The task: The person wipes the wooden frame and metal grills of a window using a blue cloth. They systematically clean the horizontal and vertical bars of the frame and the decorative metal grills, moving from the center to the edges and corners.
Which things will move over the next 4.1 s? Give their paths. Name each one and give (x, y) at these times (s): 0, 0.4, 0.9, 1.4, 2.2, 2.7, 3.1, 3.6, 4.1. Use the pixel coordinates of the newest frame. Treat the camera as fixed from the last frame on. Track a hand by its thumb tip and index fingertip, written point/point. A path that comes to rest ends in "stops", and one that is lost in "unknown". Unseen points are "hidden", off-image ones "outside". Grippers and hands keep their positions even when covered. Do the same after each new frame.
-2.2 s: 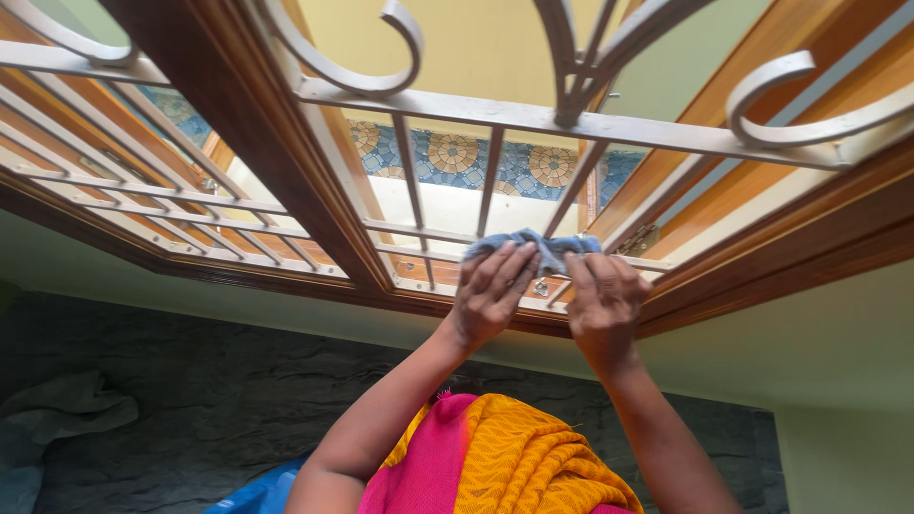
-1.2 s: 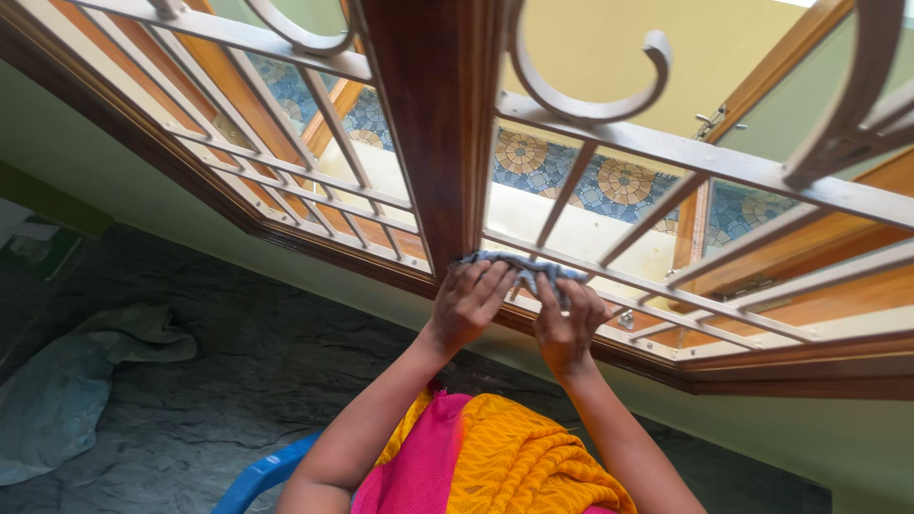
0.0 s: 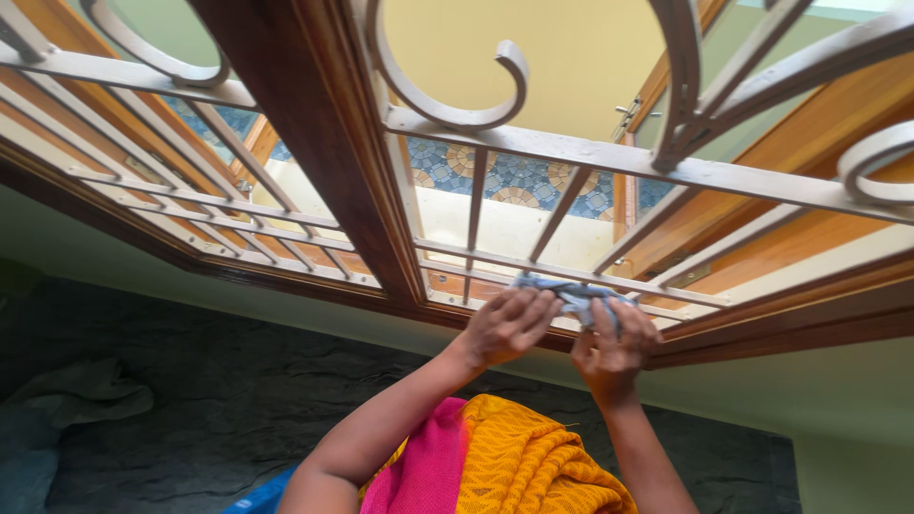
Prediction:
small blue cleaning cloth: (574, 296) (415, 296) (495, 300) (624, 311) (619, 312) (601, 311) (600, 317) (554, 294) (505, 278)
left hand: (548, 313)/(560, 297) (377, 368)/(381, 352) (382, 457)/(383, 447) (393, 447)/(393, 437) (398, 444)/(395, 433) (399, 441)/(395, 429) (399, 442)/(394, 430) (400, 440)/(392, 427) (390, 381)/(377, 362)
right hand: (594, 320)/(596, 301) (452, 293)/(444, 273) (549, 300)/(538, 287) (661, 320)/(674, 299) (646, 317)/(657, 300) (617, 308)/(641, 305) (610, 316)/(636, 308) (562, 295)/(585, 296) (504, 287)/(533, 293)

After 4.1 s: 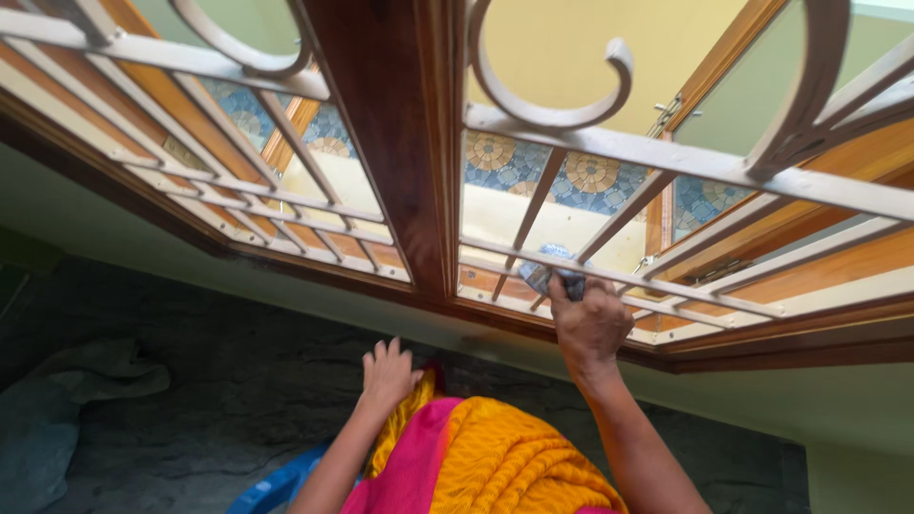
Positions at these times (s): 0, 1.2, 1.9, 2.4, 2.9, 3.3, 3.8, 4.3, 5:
small blue cleaning cloth: (553, 271) (457, 256) (508, 361) (510, 339) (518, 329) (516, 343) (511, 326) (521, 324) (558, 262)
left hand: (424, 369)/(411, 350) (452, 274)/(442, 271) (473, 347)/(462, 301) (499, 331)/(508, 329) (481, 320)/(495, 320) (480, 324)/(476, 289) (479, 352)/(483, 308) (463, 308)/(470, 290) (518, 271)/(530, 248)
right hand: (552, 280)/(580, 287) (490, 277)/(496, 266) (547, 322)/(542, 311) (526, 347)/(534, 308) (536, 359)/(530, 330) (555, 340)/(551, 320) (554, 365)/(568, 313) (579, 327)/(588, 321) (584, 282)/(582, 266)

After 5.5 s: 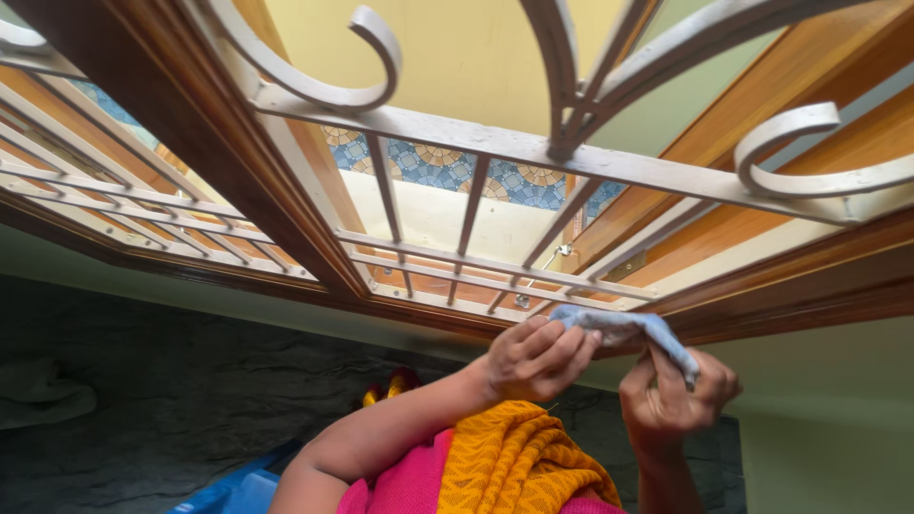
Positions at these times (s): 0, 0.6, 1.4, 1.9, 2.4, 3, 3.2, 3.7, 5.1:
small blue cleaning cloth: (626, 328) (638, 324) (517, 304) (352, 285) (340, 293) (347, 325) (355, 335) (369, 325) (415, 279)
left hand: (581, 341)/(592, 325) (613, 338)/(616, 314) (478, 314)/(484, 294) (317, 305)/(317, 282) (320, 311)/(330, 289) (346, 331)/(335, 288) (342, 340)/(331, 285) (324, 317)/(330, 317) (405, 316)/(407, 280)
right hand: (655, 350)/(651, 334) (651, 344)/(654, 335) (529, 314)/(542, 308) (373, 300)/(373, 289) (350, 310)/(356, 275) (355, 365)/(364, 332) (376, 340)/(378, 336) (415, 334)/(417, 335) (433, 294)/(428, 289)

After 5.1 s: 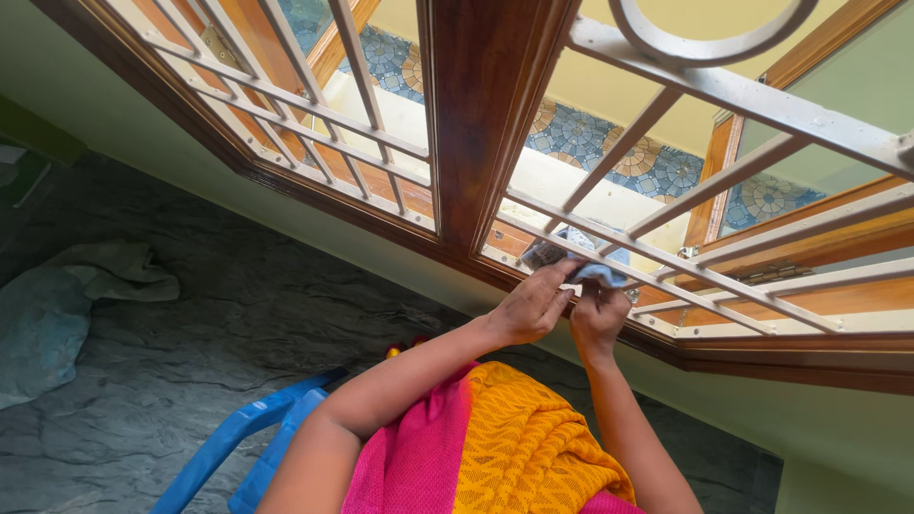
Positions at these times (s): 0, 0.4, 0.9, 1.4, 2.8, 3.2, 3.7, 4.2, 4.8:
small blue cleaning cloth: (578, 257) (567, 277) (636, 266) (598, 296) (631, 302) (687, 318) (642, 312) (507, 297) (448, 198)
left hand: (569, 292)/(578, 257) (537, 309)/(550, 281) (601, 315)/(631, 272) (563, 346)/(589, 301) (585, 322)/(587, 301) (624, 338)/(636, 315) (602, 320)/(605, 314) (461, 301)/(461, 299) (475, 271)/(428, 229)
right hand: (589, 275)/(581, 269) (566, 302)/(568, 290) (636, 286)/(630, 283) (609, 330)/(612, 305) (613, 312)/(635, 287) (674, 349)/(684, 323) (620, 334)/(640, 312) (512, 320)/(507, 298) (447, 219)/(438, 187)

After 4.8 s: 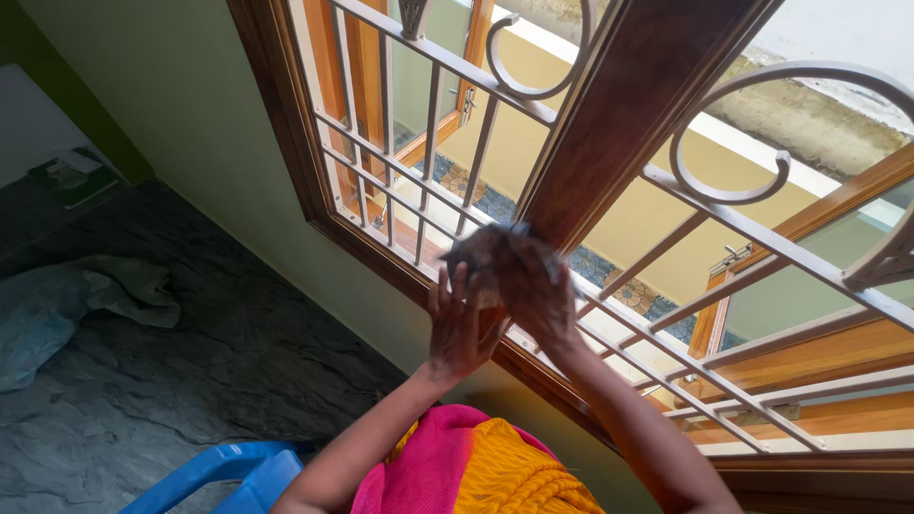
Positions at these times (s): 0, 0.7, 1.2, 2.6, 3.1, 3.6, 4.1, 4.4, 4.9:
small blue cleaning cloth: (493, 254) (700, 176) outside (724, 449) (689, 446) (605, 416) (528, 361) (545, 342) (739, 170)
left hand: (503, 320)/(473, 275) (668, 244)/(699, 201) (876, 377)/outside (700, 461)/(732, 450) (646, 454)/(675, 444) (563, 417)/(586, 408) (493, 368)/(519, 356) (523, 363)/(541, 345) (678, 262)/(703, 201)
right hand: (487, 273)/(486, 244) (715, 227)/(721, 196) (911, 379)/outside (725, 455)/(751, 452) (668, 438)/(710, 445) (587, 409)/(615, 405) (508, 372)/(530, 358) (530, 361)/(549, 344) (701, 215)/(743, 156)

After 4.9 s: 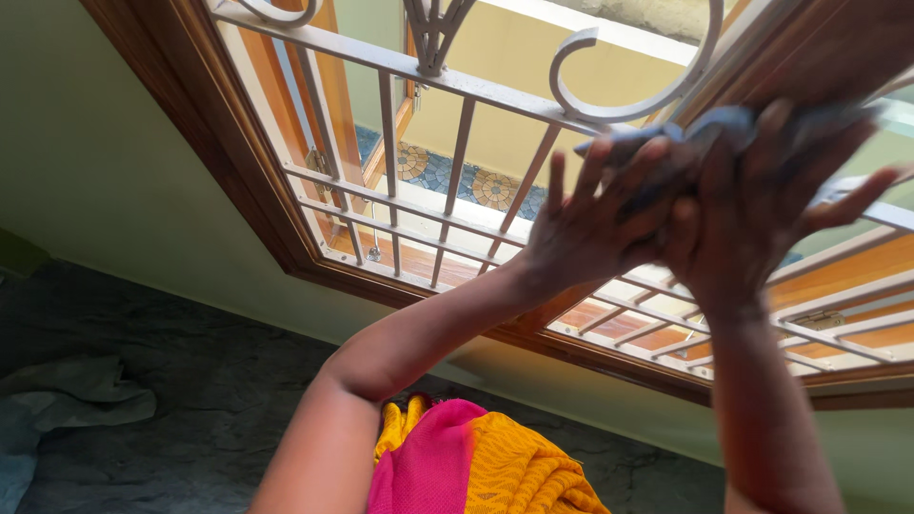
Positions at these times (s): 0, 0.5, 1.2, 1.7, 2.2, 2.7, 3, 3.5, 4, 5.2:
small blue cleaning cloth: (721, 140) (705, 140) (570, 290) (489, 293) (441, 262) (412, 254) (387, 209) (347, 2) (335, 174) (446, 289)
left hand: (673, 244)/(689, 178) (657, 235)/(651, 197) (556, 330)/(552, 305) (506, 337)/(483, 300) (466, 294)/(437, 270) (443, 270)/(404, 244) (418, 248)/(381, 214) (356, 74)/(347, 14) (338, 204)/(323, 170) (427, 307)/(430, 285)
right hand: (689, 194)/(722, 124) (669, 203)/(681, 157) (546, 309)/(539, 286) (515, 316)/(495, 295) (462, 281)/(439, 262) (440, 269)/(412, 254) (421, 242)/(403, 206) (368, 83)/(387, 24) (355, 204)/(355, 173) (470, 317)/(464, 301)

